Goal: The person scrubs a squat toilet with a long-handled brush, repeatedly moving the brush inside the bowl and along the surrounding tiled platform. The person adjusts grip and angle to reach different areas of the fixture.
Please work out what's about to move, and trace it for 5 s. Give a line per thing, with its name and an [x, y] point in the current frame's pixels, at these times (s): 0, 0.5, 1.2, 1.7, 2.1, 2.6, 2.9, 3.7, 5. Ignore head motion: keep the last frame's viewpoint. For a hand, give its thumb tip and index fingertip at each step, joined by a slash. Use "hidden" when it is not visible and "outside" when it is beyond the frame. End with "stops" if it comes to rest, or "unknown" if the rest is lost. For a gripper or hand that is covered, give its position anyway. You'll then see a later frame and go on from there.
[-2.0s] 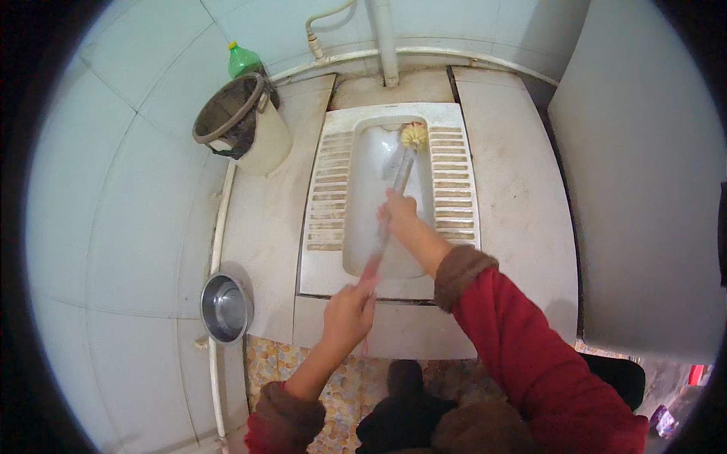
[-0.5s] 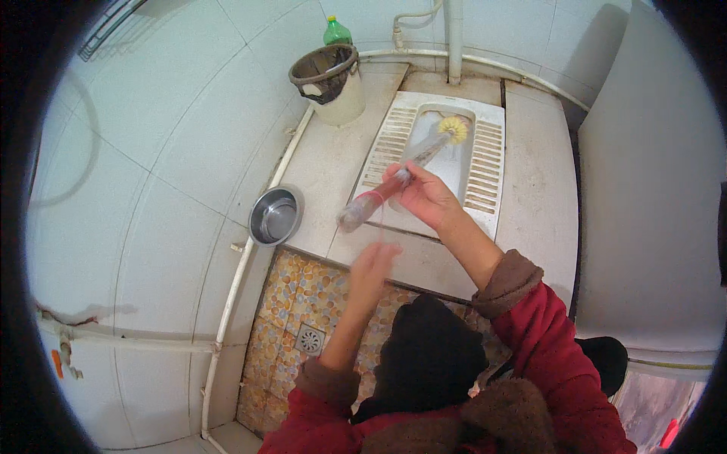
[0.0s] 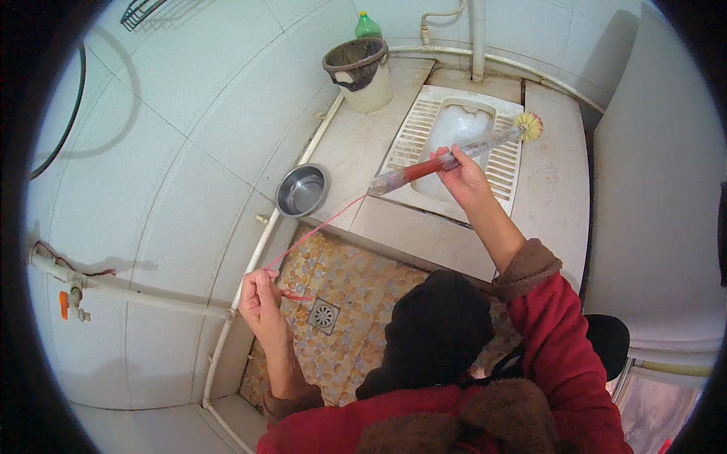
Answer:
long-handled toilet brush with yellow bristles: [458, 157] [466, 162] [471, 145] [490, 150] [480, 162] [514, 152] [494, 167] [473, 177] [457, 160]
left hand: [260, 272]/[274, 272] [258, 281]/[269, 282] [447, 212]/[448, 221] [428, 172]/[412, 188] [447, 203]/[438, 225] [431, 179]/[419, 191] [444, 219]/[446, 234] [425, 221]/[435, 227] [464, 185]/[465, 191]
right hand: [453, 143]/[447, 145] [458, 152]/[450, 154] [470, 133]/[465, 134] [477, 153]/[470, 157] [487, 147]/[477, 149] [491, 157]/[488, 155] [490, 156]/[482, 158] [458, 177]/[454, 186] [450, 159]/[460, 154]

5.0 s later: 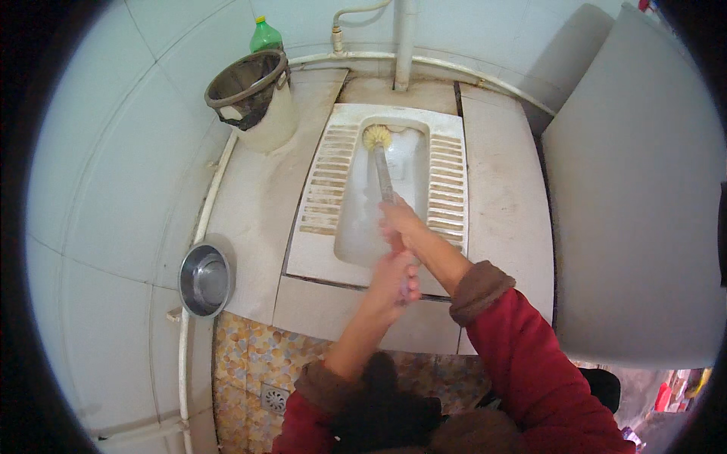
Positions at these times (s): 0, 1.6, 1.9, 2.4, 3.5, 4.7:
long-handled toilet brush with yellow bristles: [390, 209] [404, 212] [414, 215] [403, 223] [379, 228] [343, 272]
left hand: [406, 251]/[409, 255] [412, 286]/[407, 273] [429, 284]/[425, 272] [417, 294]/[409, 284] [369, 266]/[369, 253] [293, 342]/[302, 307]
right hand: [380, 205]/[391, 192] [395, 217]/[412, 200] [401, 216]/[416, 197] [393, 227]/[410, 212] [440, 311]/[436, 292] [555, 343]/[552, 325]

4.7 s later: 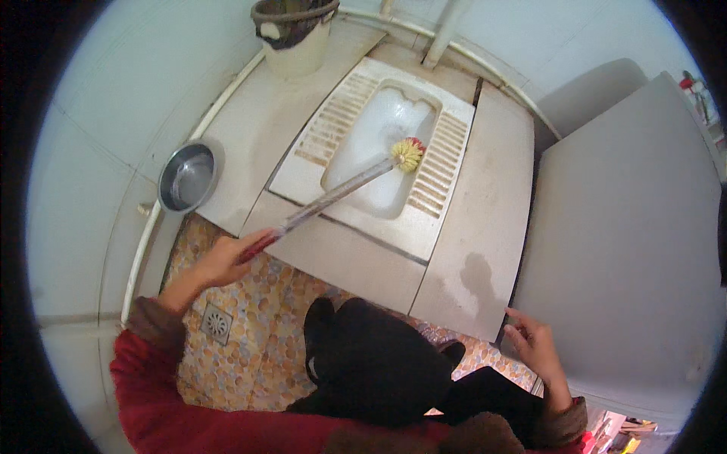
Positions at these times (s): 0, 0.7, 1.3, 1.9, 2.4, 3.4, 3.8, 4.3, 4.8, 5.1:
long-handled toilet brush with yellow bristles: [324, 202] [269, 245] [312, 177] [386, 170] [416, 190] [436, 150] [471, 236] [494, 264] [441, 233] [412, 252]
left hand: [254, 258]/[274, 224] [169, 299]/[199, 260] [218, 201]/[267, 178] [376, 207]/[377, 198] [414, 253]/[412, 246] [320, 339]/[335, 298] [311, 333]/[315, 302] [402, 281]/[432, 243] [450, 234]/[448, 231] [416, 254]/[417, 251]
right hand: [507, 330]/[508, 312] [472, 327]/[471, 309] [479, 326]/[478, 307] [463, 301]/[461, 290] [409, 209]/[399, 211] [483, 166]/[477, 158] [565, 273]/[542, 241] [577, 315]/[563, 286] [545, 295]/[532, 267] [477, 332]/[480, 306]

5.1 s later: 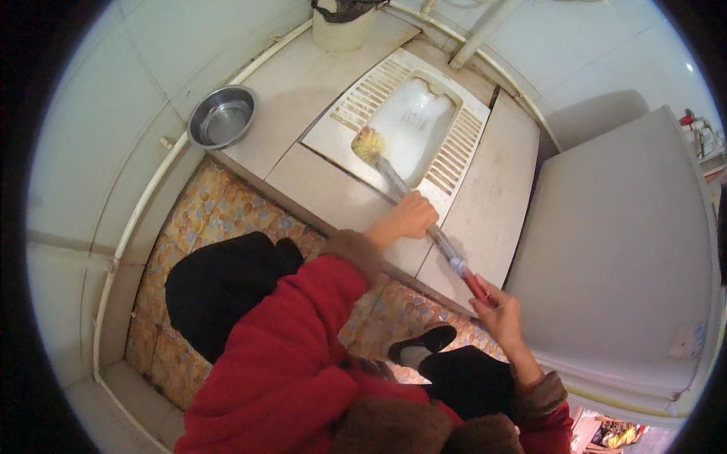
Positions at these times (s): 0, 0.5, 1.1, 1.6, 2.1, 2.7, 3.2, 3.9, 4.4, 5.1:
long-handled toilet brush with yellow bristles: [425, 220] [456, 190] [455, 211] [428, 191] [444, 206] [458, 207] [415, 180] [342, 139] [352, 123] [327, 144]
left hand: [426, 225]/[427, 223] [452, 189]/[449, 187] [455, 213]/[454, 210] [429, 197]/[432, 192] [459, 223]/[462, 221] [477, 215]/[467, 215] [412, 129]/[406, 139] [363, 122]/[362, 136] [373, 116]/[368, 129] [344, 126]/[340, 139]
right hand: [479, 298]/[484, 274] [537, 241]/[521, 221] [528, 274]/[523, 248] [447, 255]/[457, 231] [505, 272]/[506, 246] [521, 267]/[526, 243] [247, 24]/[262, 25] [220, 123]/[219, 113] [232, 81]/[235, 71] [194, 104]/[195, 98]

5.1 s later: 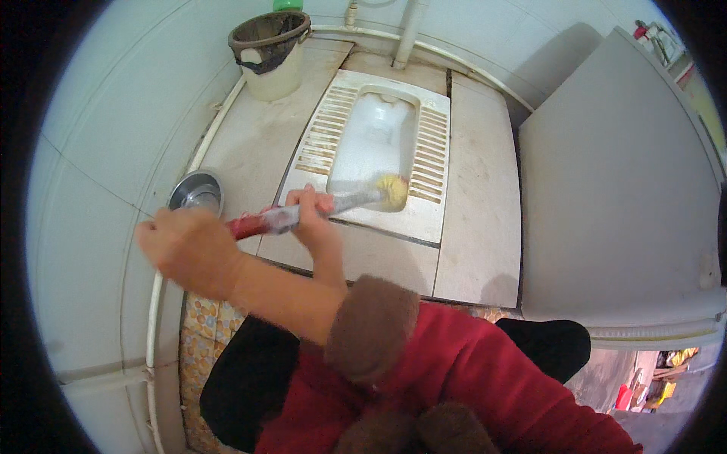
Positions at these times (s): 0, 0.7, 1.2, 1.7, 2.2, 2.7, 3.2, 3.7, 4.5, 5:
long-handled toilet brush with yellow bristles: [298, 215] [365, 156] [417, 161] [427, 163] [418, 136] [412, 150] [418, 160] [431, 168] [401, 148] [433, 155]
left hand: [309, 182]/[310, 198] [380, 140]/[379, 143] [433, 159]/[423, 151] [444, 176]/[435, 155] [428, 137]/[438, 143] [436, 161]/[432, 162] [439, 186]/[421, 176] [446, 186]/[427, 175] [418, 170]/[393, 157] [434, 172]/[420, 152]
right hand: [158, 230]/[156, 226] [300, 197]/[300, 193] [396, 219]/[391, 211] [464, 203]/[459, 184] [451, 144]/[457, 142] [440, 188]/[442, 168] [436, 220]/[444, 205] [439, 215]/[447, 203] [418, 207]/[423, 191] [427, 196]/[429, 186]

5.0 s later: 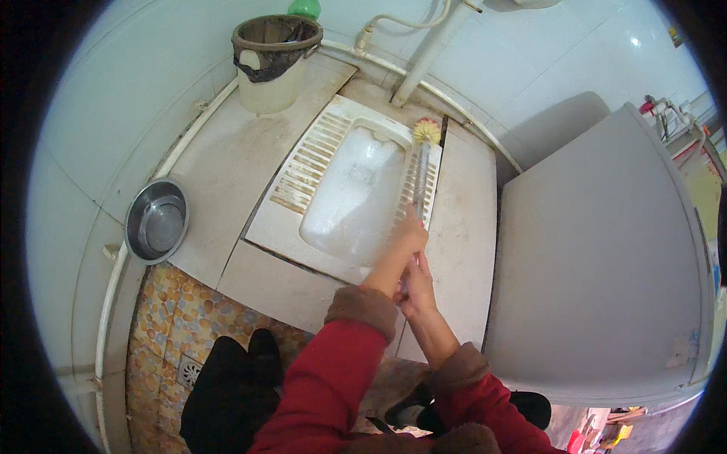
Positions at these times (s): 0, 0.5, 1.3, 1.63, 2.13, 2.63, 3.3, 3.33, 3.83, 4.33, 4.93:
long-handled toilet brush with yellow bristles: [417, 209] [425, 231] [437, 250] [441, 253] [455, 323] [447, 338] [464, 322] [466, 318] [465, 237] [487, 335] [473, 323]
left hand: [414, 225]/[402, 201] [423, 246]/[412, 222] [441, 281]/[424, 257] [447, 274]/[424, 244] [459, 324]/[435, 285] [457, 351]/[463, 328] [475, 329]/[469, 329] [476, 327]/[471, 328] [465, 244]/[460, 241] [501, 339]/[487, 343] [488, 315]/[475, 319]
right hand: [405, 254]/[408, 243] [414, 279]/[418, 269] [437, 314]/[440, 300] [443, 309]/[447, 292] [474, 400]/[467, 380] [462, 430]/[463, 406] [481, 418]/[492, 396] [483, 416]/[494, 393] [475, 318]/[483, 289] [527, 428]/[535, 406] [524, 407]/[532, 389]

